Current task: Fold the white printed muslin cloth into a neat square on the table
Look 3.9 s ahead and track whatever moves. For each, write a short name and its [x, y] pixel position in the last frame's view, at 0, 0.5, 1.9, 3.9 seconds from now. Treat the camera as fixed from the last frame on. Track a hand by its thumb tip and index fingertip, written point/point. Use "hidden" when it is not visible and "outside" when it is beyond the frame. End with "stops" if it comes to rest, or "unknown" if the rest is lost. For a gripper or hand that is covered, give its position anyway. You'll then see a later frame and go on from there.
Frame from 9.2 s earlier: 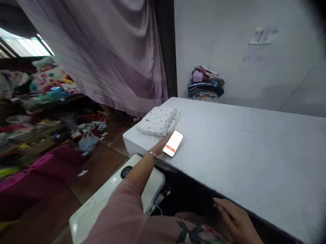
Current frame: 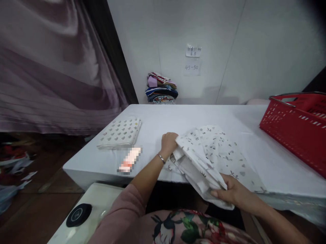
white muslin cloth with small mixed prints: [209, 161] [212, 128] [218, 153] [244, 84]
left hand: [177, 140]/[179, 140] [151, 75]/[152, 71] [211, 163]/[212, 148] [153, 140]/[155, 142]
right hand: [212, 192]/[209, 188] [295, 103]/[297, 110] [241, 158]/[244, 166] [219, 76]/[225, 75]

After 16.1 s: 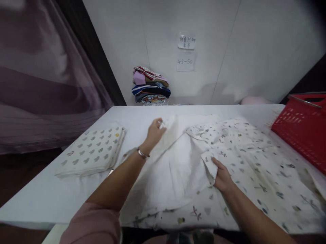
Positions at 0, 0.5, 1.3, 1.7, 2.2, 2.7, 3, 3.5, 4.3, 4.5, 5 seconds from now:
white muslin cloth with small mixed prints: [214, 169] [220, 170] [222, 175] [226, 182] [225, 182] [226, 182] [225, 182] [224, 180] [234, 189] [233, 186] [229, 186]
left hand: [165, 129]/[161, 121] [195, 161]/[190, 158] [196, 162]/[195, 167] [200, 182]/[200, 179] [201, 188]/[205, 184] [202, 189]/[206, 182] [203, 190]/[207, 183] [202, 193]/[202, 183] [163, 199]/[165, 195] [153, 198]/[154, 193] [138, 196]/[138, 189]
right hand: [209, 161]/[205, 160] [217, 175]/[221, 162] [221, 171]/[219, 173] [207, 188]/[206, 191] [207, 191]/[201, 191] [207, 192]/[200, 190] [205, 192]/[199, 178] [200, 202]/[196, 174] [192, 180]/[179, 176] [193, 185]/[189, 186] [209, 184]/[208, 184]

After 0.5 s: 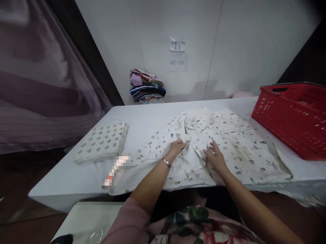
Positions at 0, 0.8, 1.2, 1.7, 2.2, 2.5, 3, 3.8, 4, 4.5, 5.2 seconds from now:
left hand: [187, 143]/[183, 143] [187, 143]/[186, 147] [188, 153]/[189, 152] [189, 156]/[192, 154] [190, 157]/[193, 153] [190, 157]/[193, 153] [190, 160]/[190, 153] [161, 159]/[163, 158] [154, 159]/[154, 158] [144, 159]/[143, 157] [142, 171]/[143, 168]
right hand: [203, 150]/[207, 142] [205, 146]/[204, 149] [193, 155]/[193, 159] [193, 157]/[189, 159] [193, 158]/[189, 158] [192, 159]/[188, 152] [189, 167]/[186, 148] [183, 153]/[173, 151] [184, 157]/[182, 158] [197, 157]/[196, 158] [196, 138]/[194, 140]

